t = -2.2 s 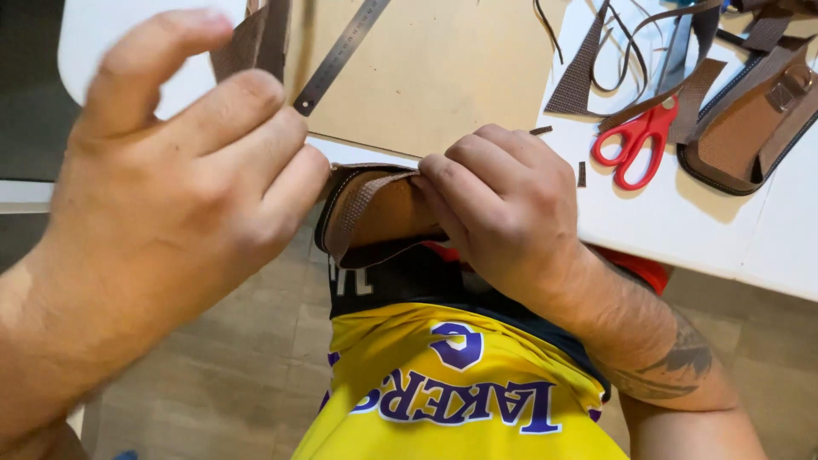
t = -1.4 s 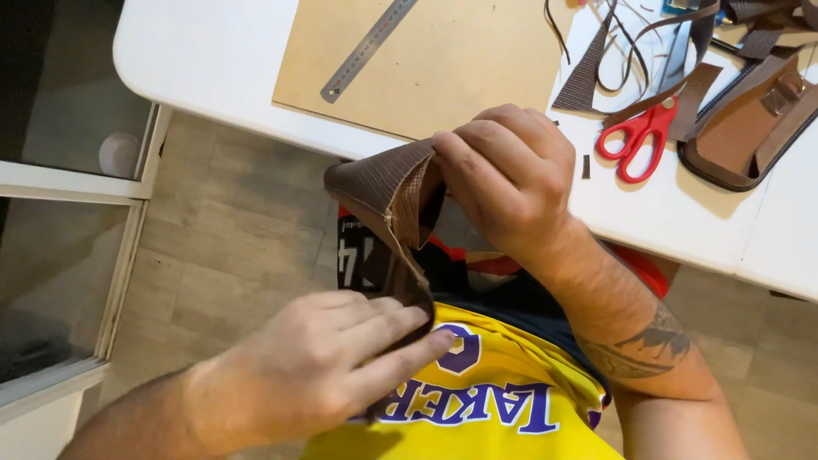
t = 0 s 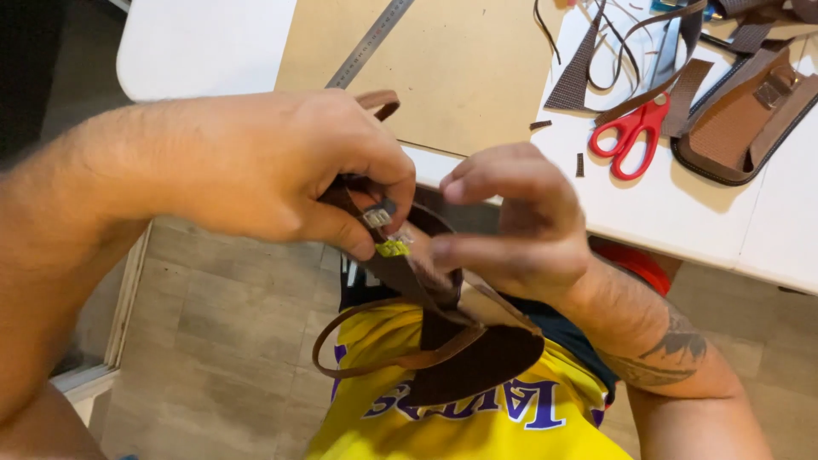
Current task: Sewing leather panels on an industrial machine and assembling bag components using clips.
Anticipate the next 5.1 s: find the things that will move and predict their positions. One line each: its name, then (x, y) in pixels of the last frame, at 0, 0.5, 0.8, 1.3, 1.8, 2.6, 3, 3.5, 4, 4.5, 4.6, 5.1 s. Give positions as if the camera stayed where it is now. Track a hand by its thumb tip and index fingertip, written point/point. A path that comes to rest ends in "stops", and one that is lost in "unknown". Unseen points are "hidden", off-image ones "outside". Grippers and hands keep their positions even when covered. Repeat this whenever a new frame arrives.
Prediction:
brown leather bag with straps: (428, 281) (412, 241) (414, 230) (424, 238) (414, 234) (406, 209) (418, 208) (423, 199) (451, 203) (495, 183) (502, 183) (508, 174)
pink sewing clip: hidden hidden hidden hidden hidden hidden hidden hidden (492, 140) (545, 120) (544, 123) (527, 121)
left hand: (374, 257)/(390, 231) (359, 202)/(359, 174) (369, 192)/(361, 186) (413, 207)/(427, 205) (385, 196)/(369, 228) (386, 186)/(362, 217) (375, 165)/(357, 197) (375, 147)/(366, 184) (426, 134)/(420, 161) (525, 108)/(498, 125) (534, 107)/(504, 124) (529, 107)/(491, 116)
right hand: (437, 256)/(451, 218) (427, 253)/(423, 204) (431, 216)/(430, 212) (440, 242)/(453, 199) (441, 234)/(454, 235) (441, 221)/(459, 232) unknown

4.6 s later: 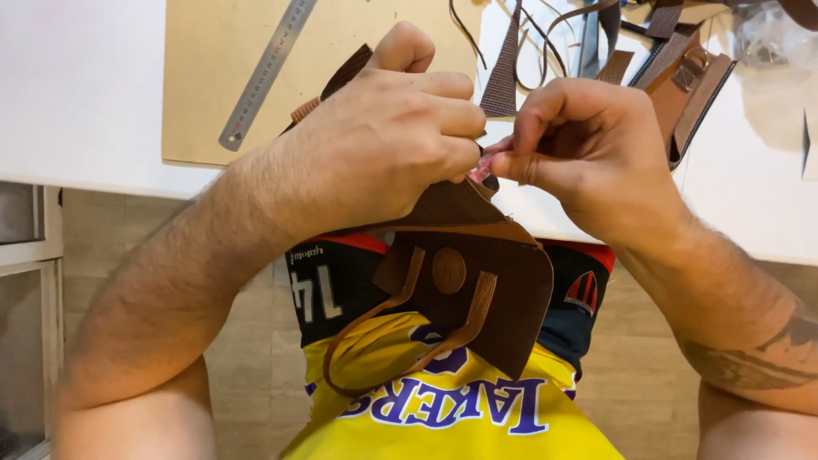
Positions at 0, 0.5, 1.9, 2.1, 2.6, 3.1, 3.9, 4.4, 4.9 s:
brown leather bag with straps: (447, 236) (453, 228) (396, 258) (380, 239) (350, 221) (347, 238) (342, 239) (366, 247) (370, 243)
pink sewing clip: (482, 167) (463, 166) hidden hidden hidden hidden hidden hidden hidden
left hand: (468, 149)/(438, 170) (463, 150)/(423, 166) (389, 265)/(405, 280) (395, 264)/(390, 286) (382, 259)/(363, 291) (403, 294)/(378, 291) (405, 294)/(376, 303) (412, 291)/(383, 293) (416, 294)/(385, 291)
right hand: (486, 169)/(522, 151) (481, 205)/(504, 174) (455, 298)/(455, 283) (447, 300)/(456, 290) (425, 290)/(446, 292) (415, 295)/(438, 301) (419, 301)/(422, 287) (422, 69)/(428, 77) (415, 83)/(426, 83)

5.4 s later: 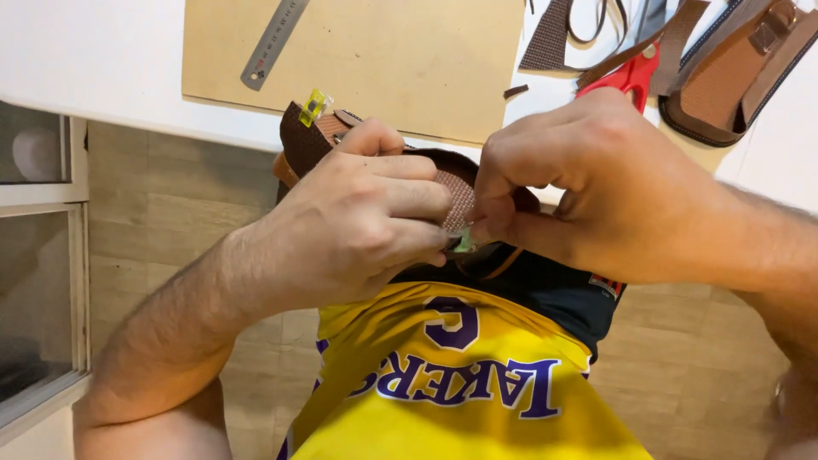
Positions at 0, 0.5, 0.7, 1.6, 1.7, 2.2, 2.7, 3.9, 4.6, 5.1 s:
brown leather bag with straps: (409, 192) (394, 196) (393, 197) (410, 189) (410, 189) (418, 196) (403, 202) (408, 198) (400, 202) (394, 204)
green sewing clip: (464, 239) (456, 262) (446, 256) (417, 238) (420, 246) (396, 245) (371, 233) hidden hidden hidden
left hand: (460, 249)/(421, 247) (457, 243)/(435, 259) (456, 249)/(427, 257) (450, 272)/(413, 236) (448, 262)/(413, 248) (426, 258)/(407, 248) (394, 248)/(361, 238) (420, 264)/(370, 276) (402, 249)/(384, 277) (393, 241)/(369, 271)
right hand: (474, 215)/(499, 231) (465, 223)/(486, 251) (456, 228)/(474, 245) (442, 252)/(463, 240) (446, 258)/(464, 245) (467, 277)/(486, 249) (447, 260)/(470, 264) (432, 278)/(457, 288) (440, 278)/(480, 258) unknown

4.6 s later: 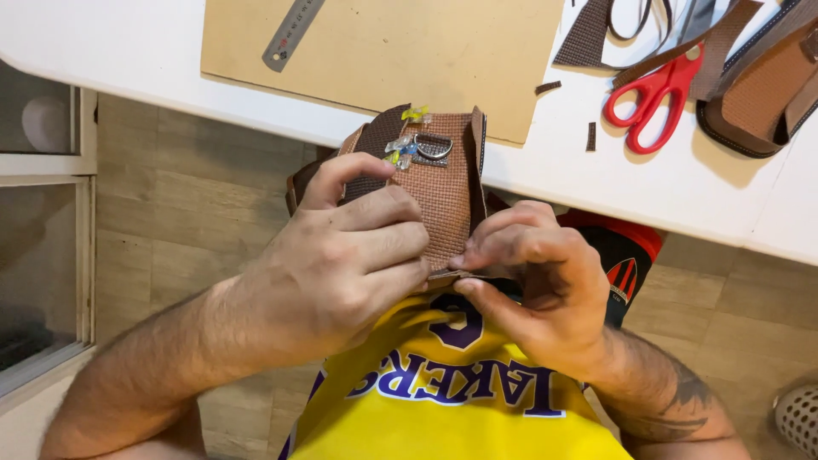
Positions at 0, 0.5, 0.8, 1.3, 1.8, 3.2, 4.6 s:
brown leather bag with straps: (424, 198) (419, 200) (410, 198) (400, 197) (407, 198) (411, 192) (422, 195)
green sewing clip: hidden hidden hidden hidden hidden (395, 239) (377, 221)
red sewing clip: hidden hidden hidden (450, 230) (432, 255) (457, 248) (440, 242)
left hand: (426, 249)/(403, 276) (418, 240)/(388, 269) (404, 235)/(388, 267) (431, 235)/(410, 255) (436, 256)/(407, 251) (432, 257)/(439, 209) (414, 261)/(417, 219)

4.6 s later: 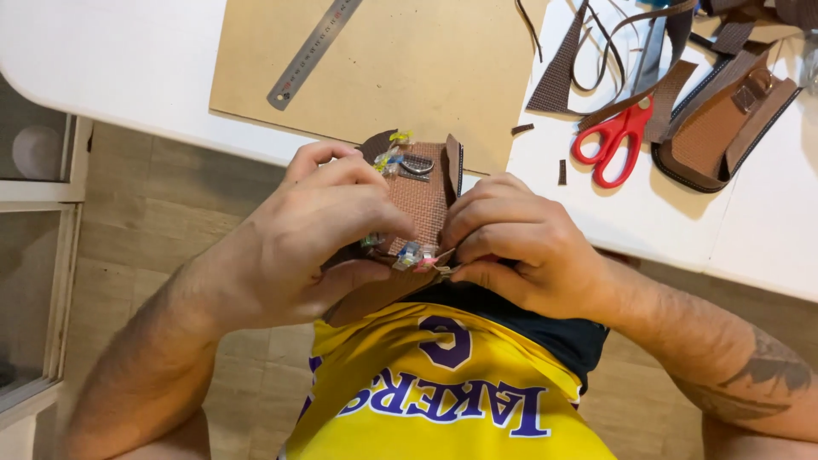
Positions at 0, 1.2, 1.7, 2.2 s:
brown leather bag with straps: (412, 217) (427, 237) (426, 244) (418, 234)
pink sewing clip: hidden (378, 204) (389, 192) (392, 180)
left hand: (404, 275)/(408, 238) (414, 283)/(379, 320) (425, 289)/(379, 296) (405, 269)/(385, 283)
right hand: (448, 276)/(464, 264) (456, 308)/(464, 299) (439, 294)/(451, 292) (444, 280)/(460, 274)

